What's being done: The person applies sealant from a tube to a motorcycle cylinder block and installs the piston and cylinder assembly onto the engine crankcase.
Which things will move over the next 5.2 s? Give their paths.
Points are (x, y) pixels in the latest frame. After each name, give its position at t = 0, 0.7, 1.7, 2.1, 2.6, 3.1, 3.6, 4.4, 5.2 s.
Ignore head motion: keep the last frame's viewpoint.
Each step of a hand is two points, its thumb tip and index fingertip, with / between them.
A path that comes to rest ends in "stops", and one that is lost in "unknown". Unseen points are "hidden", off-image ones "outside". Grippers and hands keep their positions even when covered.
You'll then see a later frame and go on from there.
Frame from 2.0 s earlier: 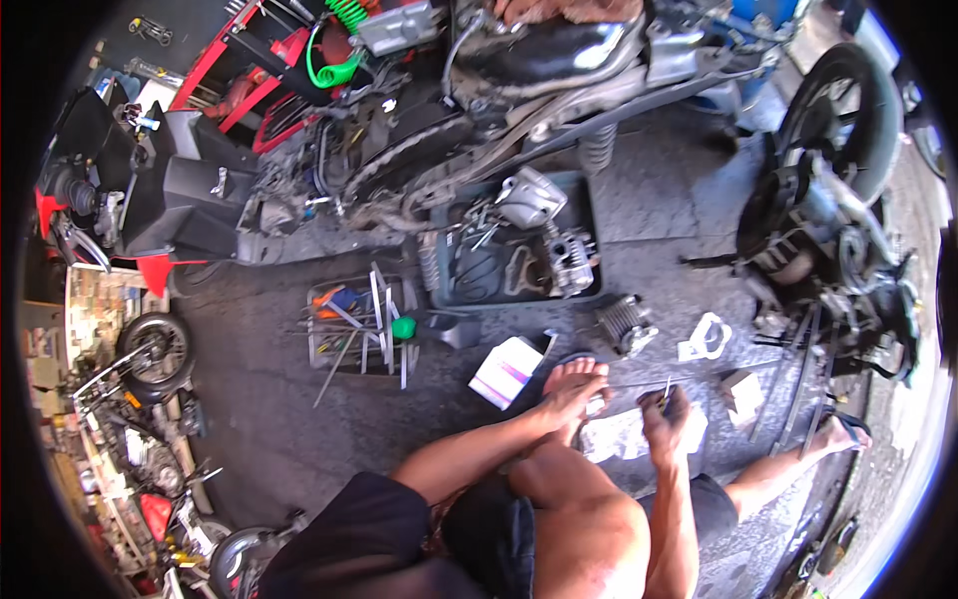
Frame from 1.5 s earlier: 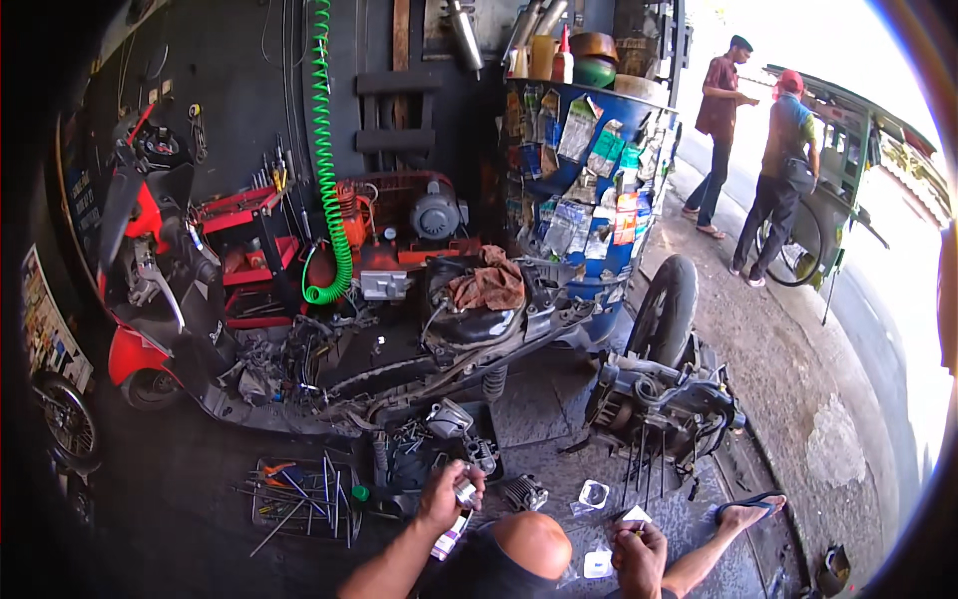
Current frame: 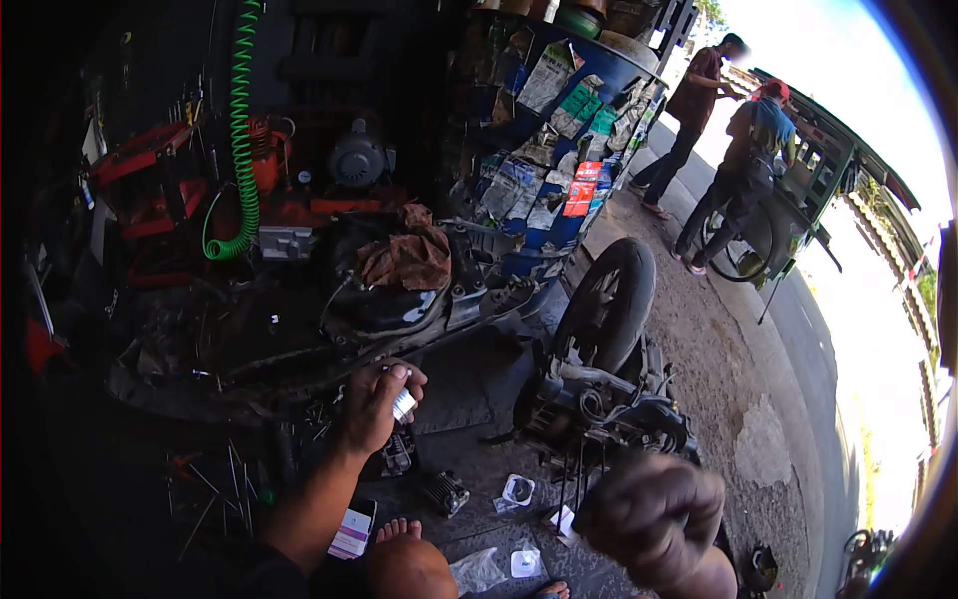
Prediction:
silver piston: (401, 401) hidden (415, 297) hidden hidden hidden hidden hidden (544, 584)
steel piston pin: (398, 370) (425, 266) (411, 263) (663, 521) (577, 578) (576, 580) (576, 583) (576, 584) (555, 565)
squeeze bottle with red nozzle: hidden (530, 2) (622, 215) (762, 549) outside outside outside outside (625, 566)
left hand: (394, 361)/(412, 381) (438, 263)/(440, 268) (402, 264)/(413, 270) (658, 516)/(621, 528) (575, 581)/(570, 584) (574, 583)/(567, 583) (576, 586)/(569, 583) (576, 586)/(568, 584) (552, 564)/(549, 574)
right hand: (653, 517)/(623, 510) (547, 7)/(572, 13) (653, 236)/(658, 221) (754, 571)/(767, 543) outside outside outside outside (593, 577)/(608, 572)

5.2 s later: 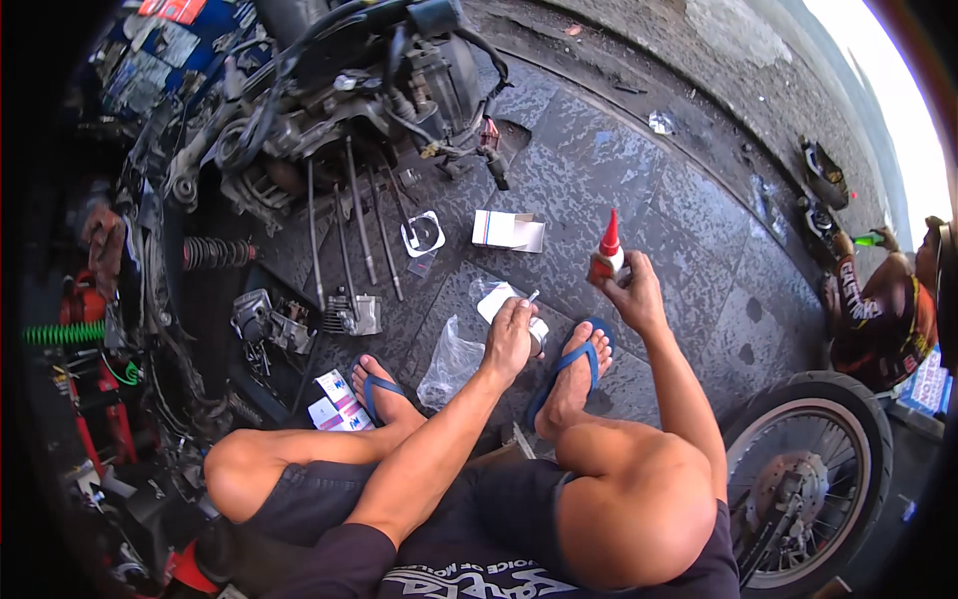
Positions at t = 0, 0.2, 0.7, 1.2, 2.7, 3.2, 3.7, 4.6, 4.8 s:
silver piston: (536, 331) (523, 334) (510, 338) (537, 338) (562, 311) (573, 307) (578, 314) (595, 347) (587, 352)
steel piston pin: (531, 297) (521, 296) (511, 291) (542, 300) (593, 317) (599, 318) (609, 326) (628, 348) (622, 352)
squeeze bottle with red nozzle: (608, 259) (591, 254) (587, 261) stops
left hand: (525, 300)/(536, 311) (513, 299)/(526, 310) (511, 298)/(513, 306) (532, 303)/(549, 309) (550, 334)/(567, 295) (567, 338)/(578, 303) (570, 340)/(589, 321) (596, 384)/(591, 299) (590, 396)/(585, 305)
right hand: (600, 279)/(619, 259) (578, 270)/(596, 254) (563, 321)/(558, 321) (548, 307)/(539, 301) (604, 334)/(611, 312) (600, 336)/(613, 314) (611, 340)/(622, 321) (630, 357)/(633, 348) (628, 360)/(630, 360)

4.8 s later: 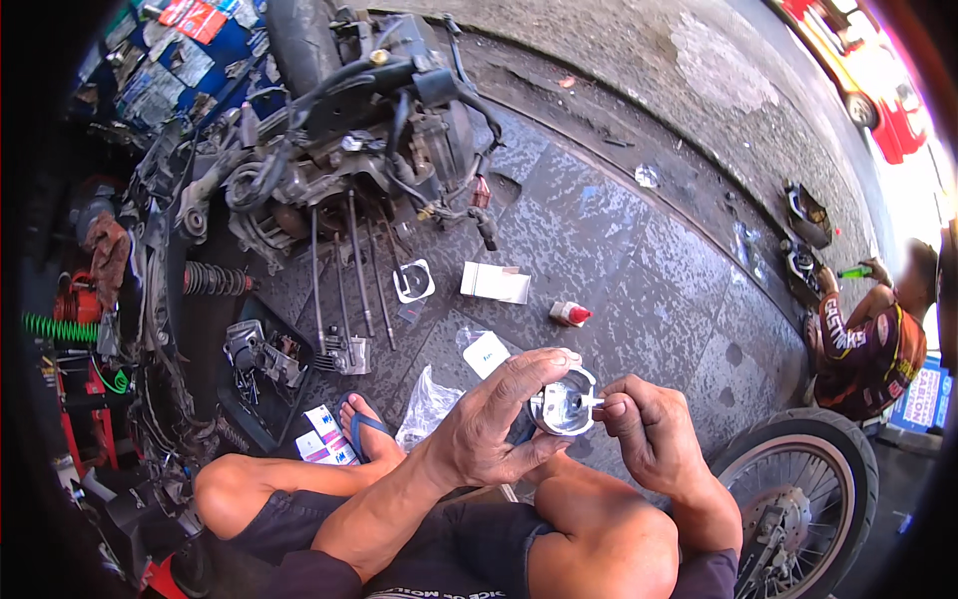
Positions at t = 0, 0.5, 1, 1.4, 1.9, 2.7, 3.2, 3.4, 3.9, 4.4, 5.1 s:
silver piston: (563, 401) (485, 407) (438, 412) (460, 420) (469, 422) (435, 379) (395, 345) (388, 335) (378, 314) (372, 297) (375, 267)
steel piston pin: (596, 401) (539, 404) (492, 397) (517, 417) (521, 420) (469, 366) (432, 339) (420, 332) (401, 305) (393, 284) (398, 257)
left hand: (565, 440)/(562, 359) (498, 452)/(486, 371) (331, 415)/(413, 390) (255, 410)/(370, 384) (240, 459)/(328, 397) (368, 391)/(373, 358) (374, 378)/(375, 347) (374, 365)/(372, 330) (369, 347)/(361, 310) (362, 326)/(350, 289) (377, 299)/(362, 267)
right hand: (602, 409)/(603, 408) (556, 439)/(565, 395) (461, 442)/(464, 385) (477, 456)/(480, 392) (490, 457)/(494, 400) (444, 395)/(454, 368) (407, 377)/(414, 339) (405, 368)/(404, 325) (405, 258)/(399, 247) (401, 250)/(383, 238) (396, 271)/(379, 239)

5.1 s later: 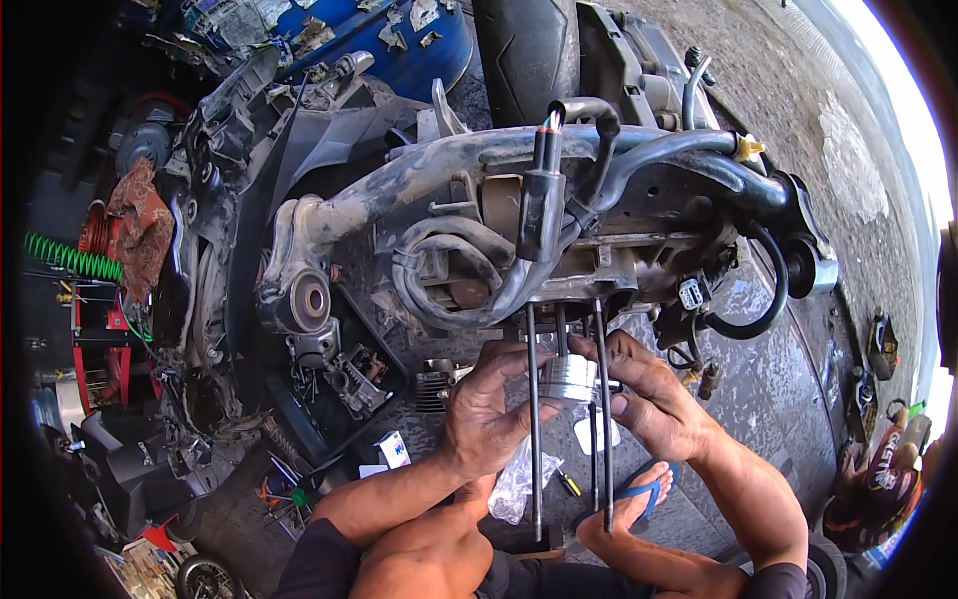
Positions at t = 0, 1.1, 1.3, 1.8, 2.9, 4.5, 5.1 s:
silver piston: (567, 379) (576, 384) (575, 383) (589, 377) (615, 374) (547, 387) (537, 385)
steel piston pin: (609, 385) (617, 375) (613, 373) (622, 374) hidden (588, 383) (585, 379)
left hand: (555, 412)/(543, 365) (563, 421)/(552, 369) (564, 423)/(553, 369) (574, 416)/(561, 361) (576, 404)/(575, 362) (534, 416)/(525, 367) (522, 412)/(500, 359)
right hand: (609, 410)/(578, 340) (621, 393)/(586, 347) (622, 371)/(588, 347) (623, 379)/(616, 366) (651, 378)/(643, 369) (591, 394)/(585, 379) (587, 416)/(599, 377)

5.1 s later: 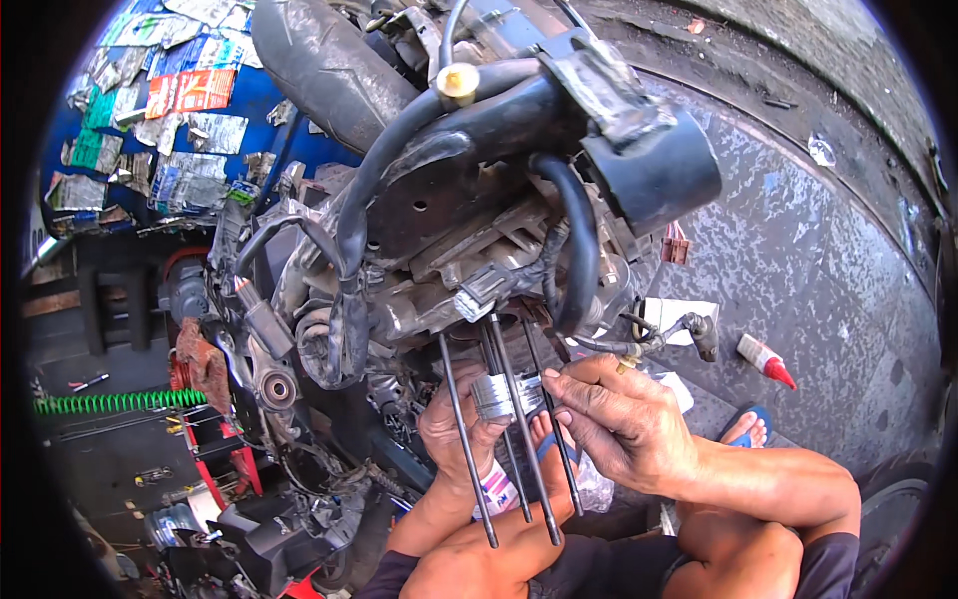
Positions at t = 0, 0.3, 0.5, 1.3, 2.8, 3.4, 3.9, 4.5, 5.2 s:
small yellow-handled screwdriver: hidden hidden hidden hidden (646, 449) (608, 403) hidden hidden hidden
left hand: (504, 423)/(485, 374) (494, 414)/(493, 378) (503, 406)/(502, 367) (508, 417)/(485, 368) (500, 420)/(467, 367) (503, 433)/(475, 384) (500, 433)/(473, 383) stops
right hand: (565, 415)/(549, 378) (565, 418)/(546, 379) (566, 411)/(546, 376) (554, 408)/(539, 384) (648, 460)/(663, 456) (644, 420)/(629, 389) (575, 407)/(542, 374) (570, 411)/(535, 378) (571, 404)/(555, 382)

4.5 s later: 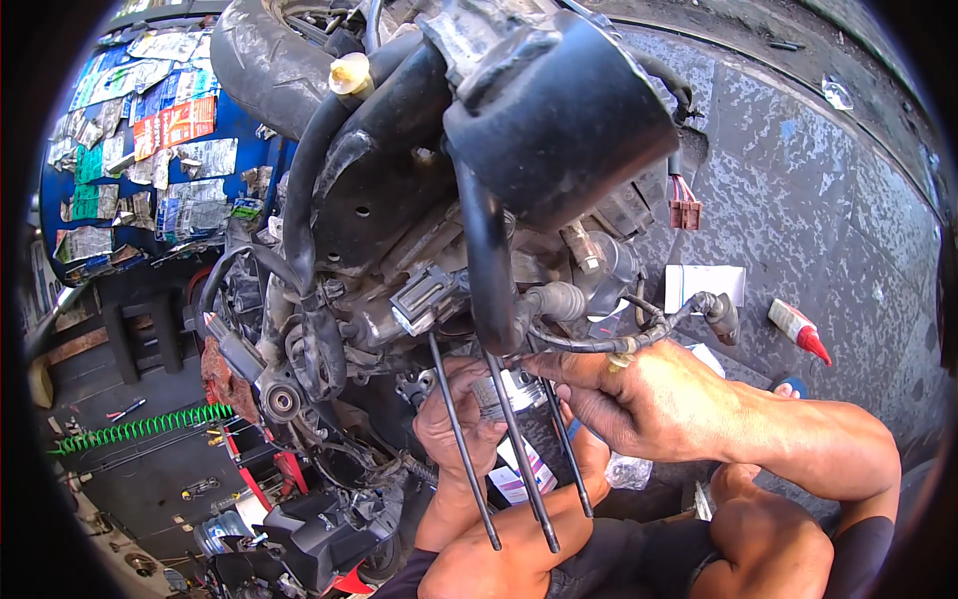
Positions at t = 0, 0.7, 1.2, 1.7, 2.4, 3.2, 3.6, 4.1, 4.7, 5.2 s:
silver piston: (507, 394) (507, 391) (506, 391) (500, 392) (504, 393) (432, 424) stops
left hand: (509, 422)/(478, 371) (509, 423)/(478, 369) (507, 422)/(474, 367) (506, 421)/(472, 366) (505, 418)/(468, 361) (500, 451)/(523, 422) (574, 432)/(579, 474) (509, 456)/(517, 490) (519, 506)/(533, 516) (518, 480)/(529, 489)
right hand: (576, 403)/(538, 369) (576, 396)/(559, 372) (578, 402)/(563, 373) (576, 395)/(546, 362) (586, 400)/(564, 365) (705, 413)/(709, 409) (814, 348)/(809, 362) unknown

